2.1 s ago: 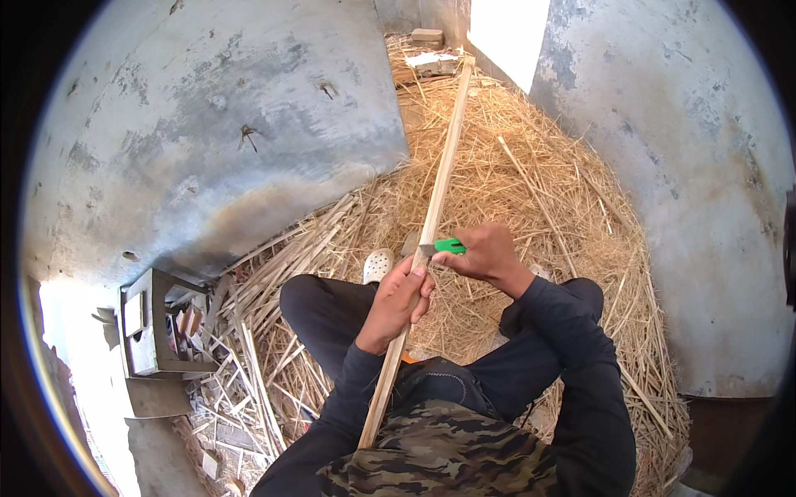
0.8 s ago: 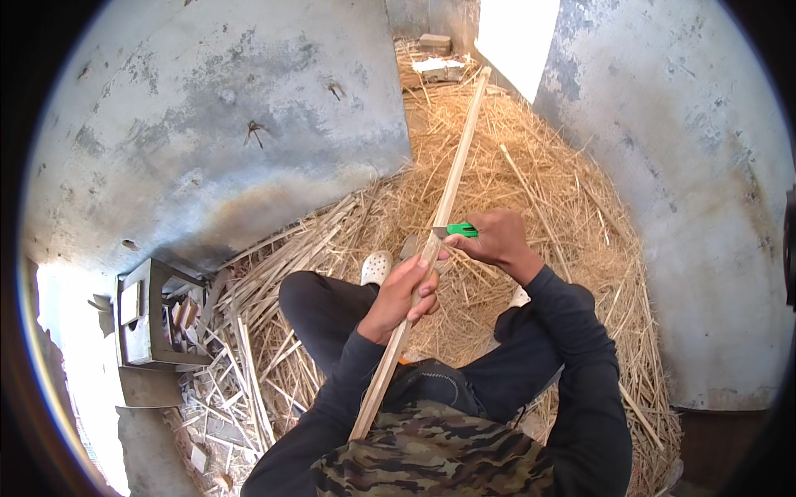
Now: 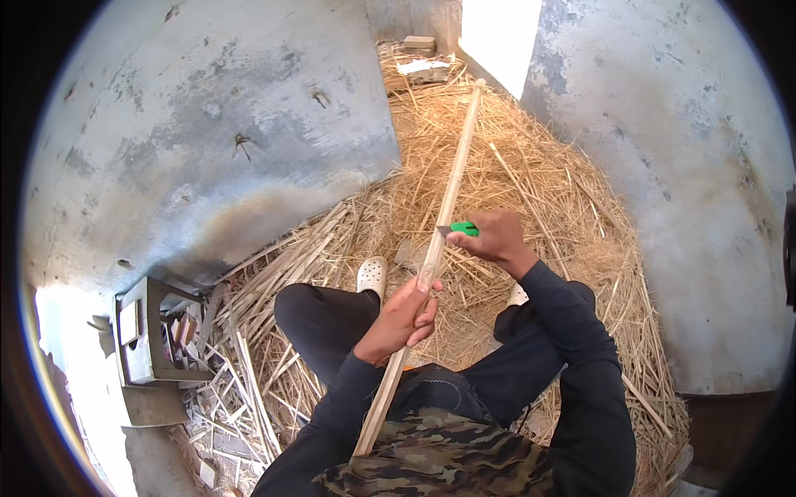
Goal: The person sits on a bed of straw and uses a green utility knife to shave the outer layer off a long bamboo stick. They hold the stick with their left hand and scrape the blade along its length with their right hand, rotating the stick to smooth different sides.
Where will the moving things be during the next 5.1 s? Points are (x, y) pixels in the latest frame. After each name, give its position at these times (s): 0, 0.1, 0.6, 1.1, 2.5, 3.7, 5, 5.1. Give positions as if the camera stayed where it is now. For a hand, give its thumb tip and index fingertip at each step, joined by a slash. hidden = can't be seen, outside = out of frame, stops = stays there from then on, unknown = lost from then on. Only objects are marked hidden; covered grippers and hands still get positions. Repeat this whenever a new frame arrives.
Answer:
long bamboo stick: (432, 261) (435, 259) (467, 290) (434, 268) (419, 252) (414, 256) (488, 291) (450, 277)
green utility knife: (466, 229) (474, 211) (551, 148) hidden (454, 218) (449, 229) hidden hidden
left hand: (427, 282)/(446, 288) (433, 285)/(446, 289) (455, 341)/(461, 340) (424, 325)/(434, 325) (419, 289)/(429, 289) (412, 294)/(423, 294) (446, 379)/(451, 380) (429, 348)/(436, 351)
right hand: (449, 237)/(480, 232) (455, 221)/(486, 217) (537, 137)/(550, 161) (554, 157)/(563, 185) (433, 238)/(469, 219) (427, 246)/(464, 233) (573, 162)/(575, 188) (563, 159)/(571, 183)

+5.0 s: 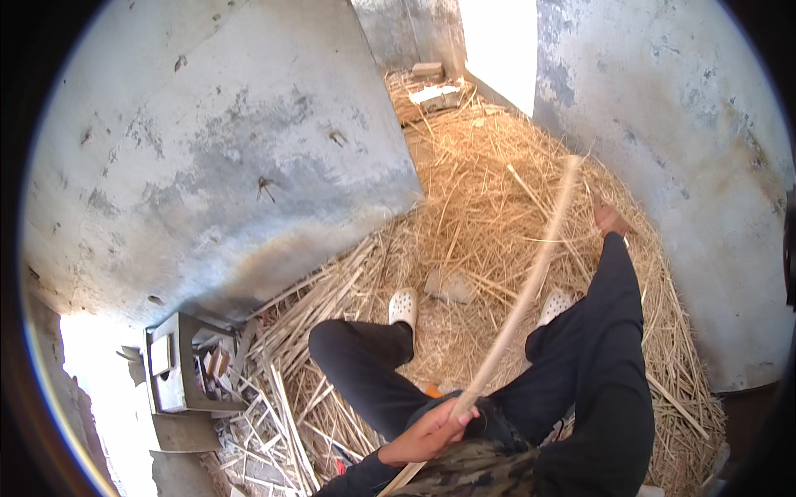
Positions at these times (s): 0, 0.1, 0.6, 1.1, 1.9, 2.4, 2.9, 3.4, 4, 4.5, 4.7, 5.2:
long bamboo stick: (514, 323) (475, 312) (442, 289) (441, 286) (446, 301) (479, 314) (477, 314) (439, 294) (439, 297) (466, 312) (473, 316) (488, 325)
green utility knife: hidden hidden (495, 245) (466, 289) (482, 247) (537, 176) (509, 228) (467, 295) (468, 278) (521, 191) (527, 184) (557, 176)
left hand: (475, 410)/(481, 411) (458, 382)/(466, 384) (430, 322)/(444, 336) (429, 313)/(441, 333) (436, 329)/(445, 350) (461, 359)/(463, 381) (442, 396)/(447, 420) (425, 318)/(431, 340) (429, 321)/(435, 344) (446, 351)/(449, 377) (449, 359)/(452, 385) (458, 373)/(459, 399)
right hand: (590, 179)/(595, 205) (579, 177)/(590, 200) (479, 253)/(501, 255) (450, 300)/(482, 285) (465, 255)/(497, 249) (524, 174)/(535, 175) (586, 167)/(593, 191) (452, 307)/(483, 291) (452, 283)/(484, 274) (505, 193)/(531, 202) (510, 190)/(536, 193) (542, 176)/(565, 187)

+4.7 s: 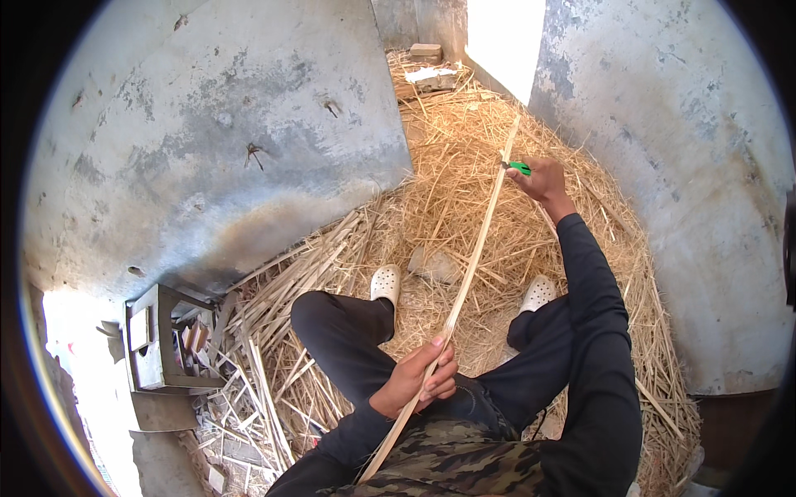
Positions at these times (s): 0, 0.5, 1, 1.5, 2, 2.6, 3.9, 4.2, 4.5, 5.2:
long bamboo stick: (464, 292) (478, 302) (473, 317) (478, 275) (476, 284) (455, 278) (447, 284) (447, 278) (471, 290) (490, 302)
green utility knife: (522, 168) (551, 163) (558, 192) (575, 164) (555, 146) (566, 169) (495, 192) (485, 224) (534, 172) hidden
left hand: (438, 335)/(440, 362) (446, 351)/(447, 377) (435, 360)/(434, 386) (432, 350)/(431, 379) (428, 362)/(428, 393) (417, 350)/(421, 379) (421, 328)/(426, 358) (421, 335)/(427, 365) (436, 352)/(437, 382) (441, 370)/(439, 399)
right hand: (506, 171)/(529, 177) (536, 162)/(558, 175) (547, 195)/(566, 199) (570, 158)/(572, 176) (543, 142)/(556, 158) (549, 162)/(565, 190) (470, 208)/(500, 218) (476, 221)/(499, 229) (517, 170)/(535, 191) (576, 160)/(580, 186)

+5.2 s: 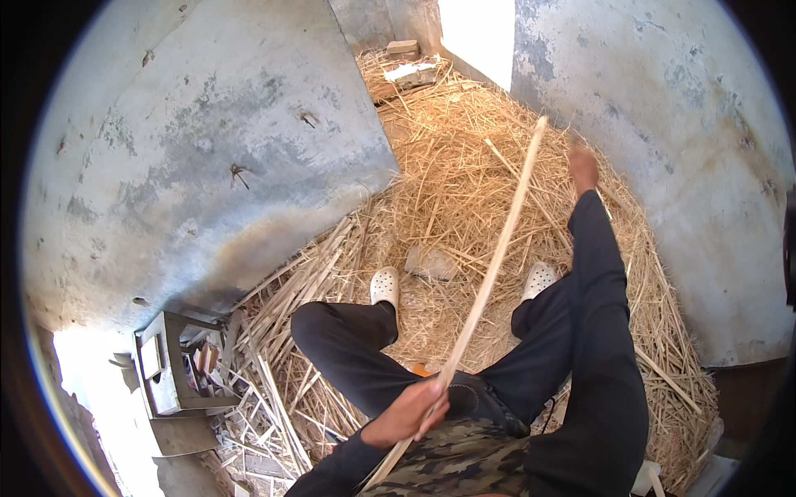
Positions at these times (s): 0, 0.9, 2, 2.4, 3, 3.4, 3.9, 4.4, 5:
long bamboo stick: (480, 301) (450, 284) (466, 284) (418, 284) (412, 267) (414, 265) (413, 269) (431, 272) (440, 273)
green utility knife: hidden (499, 138) (528, 139) (584, 146) (458, 242) (441, 275) (441, 264) (477, 181) (483, 175)
left hand: (436, 374)/(437, 402) (417, 355)/(423, 383) (435, 356)/(437, 384) (402, 351)/(410, 377) (405, 304)/(421, 319) (404, 299)/(421, 317) (403, 304)/(417, 323) (419, 320)/(430, 343) (421, 322)/(429, 346)
right hand: (561, 142)/(569, 168) (476, 130)/(481, 151) (511, 122)/(518, 148) (571, 124)/(570, 137) (438, 259)/(465, 245) (425, 297)/(461, 271) (423, 283)/(459, 259) (454, 188)/(481, 186) (465, 180)/(493, 192)

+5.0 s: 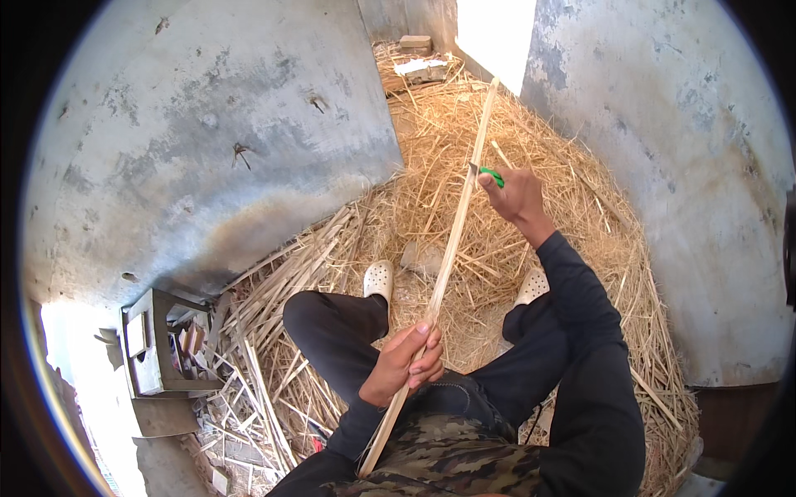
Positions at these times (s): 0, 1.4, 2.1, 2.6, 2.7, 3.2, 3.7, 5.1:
long bamboo stick: (445, 271) (426, 259) (431, 261) (461, 281) (470, 288) (430, 264) (433, 257) (474, 281)
green utility knife: (494, 176) (450, 274) (471, 208) (524, 152) (552, 145) (495, 208) (468, 219) (539, 143)
left hand: (423, 319)/(429, 344) (407, 295)/(411, 318) (415, 300)/(417, 326) (435, 333)/(437, 360) (437, 348)/(439, 375) (423, 314)/(433, 324) (422, 301)/(435, 317) (450, 352)/(450, 368)
right hand: (476, 180)/(501, 194) (430, 284)/(468, 265) (445, 222)/(484, 221) (515, 144)/(528, 163) (538, 133)/(550, 159) (478, 222)/(505, 221) (441, 238)/(479, 234) (521, 134)/(534, 146)

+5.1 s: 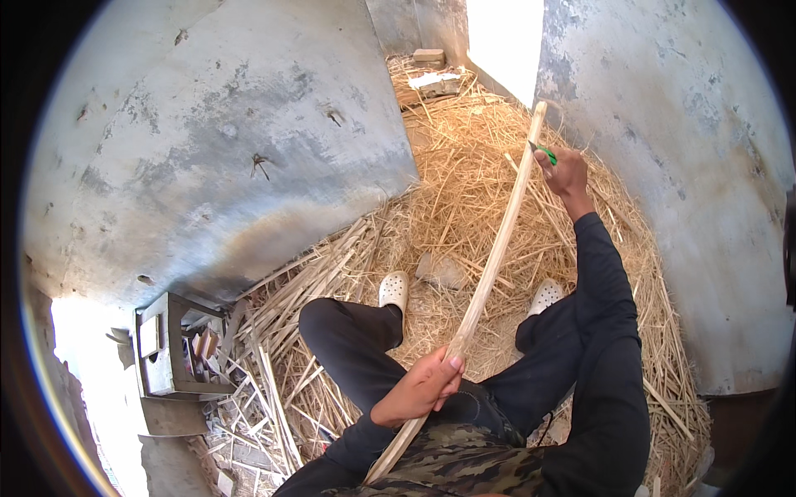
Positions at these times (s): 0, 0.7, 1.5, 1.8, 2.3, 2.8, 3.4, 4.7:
long bamboo stick: (485, 288) (462, 251) (466, 235) (447, 254) (444, 259) (438, 269) (438, 270) (475, 312)
green utility knife: (549, 154) (547, 167) (515, 180) (482, 232) (476, 243) (464, 265) (468, 248) (548, 170)
left hand: (460, 357)/(461, 373) (458, 285)/(456, 297) (473, 239)/(465, 251) (463, 239)/(458, 245) (457, 259)/(460, 255) (452, 297)/(449, 291) (453, 268)/(449, 274) (464, 375)/(459, 383)
right hand: (531, 146)/(545, 157) (536, 152)/(526, 174) (492, 177)/(509, 197) (464, 238)/(497, 239) (459, 254)/(493, 248) (448, 280)/(482, 264) (454, 255)/(487, 249) (536, 165)/(555, 187)

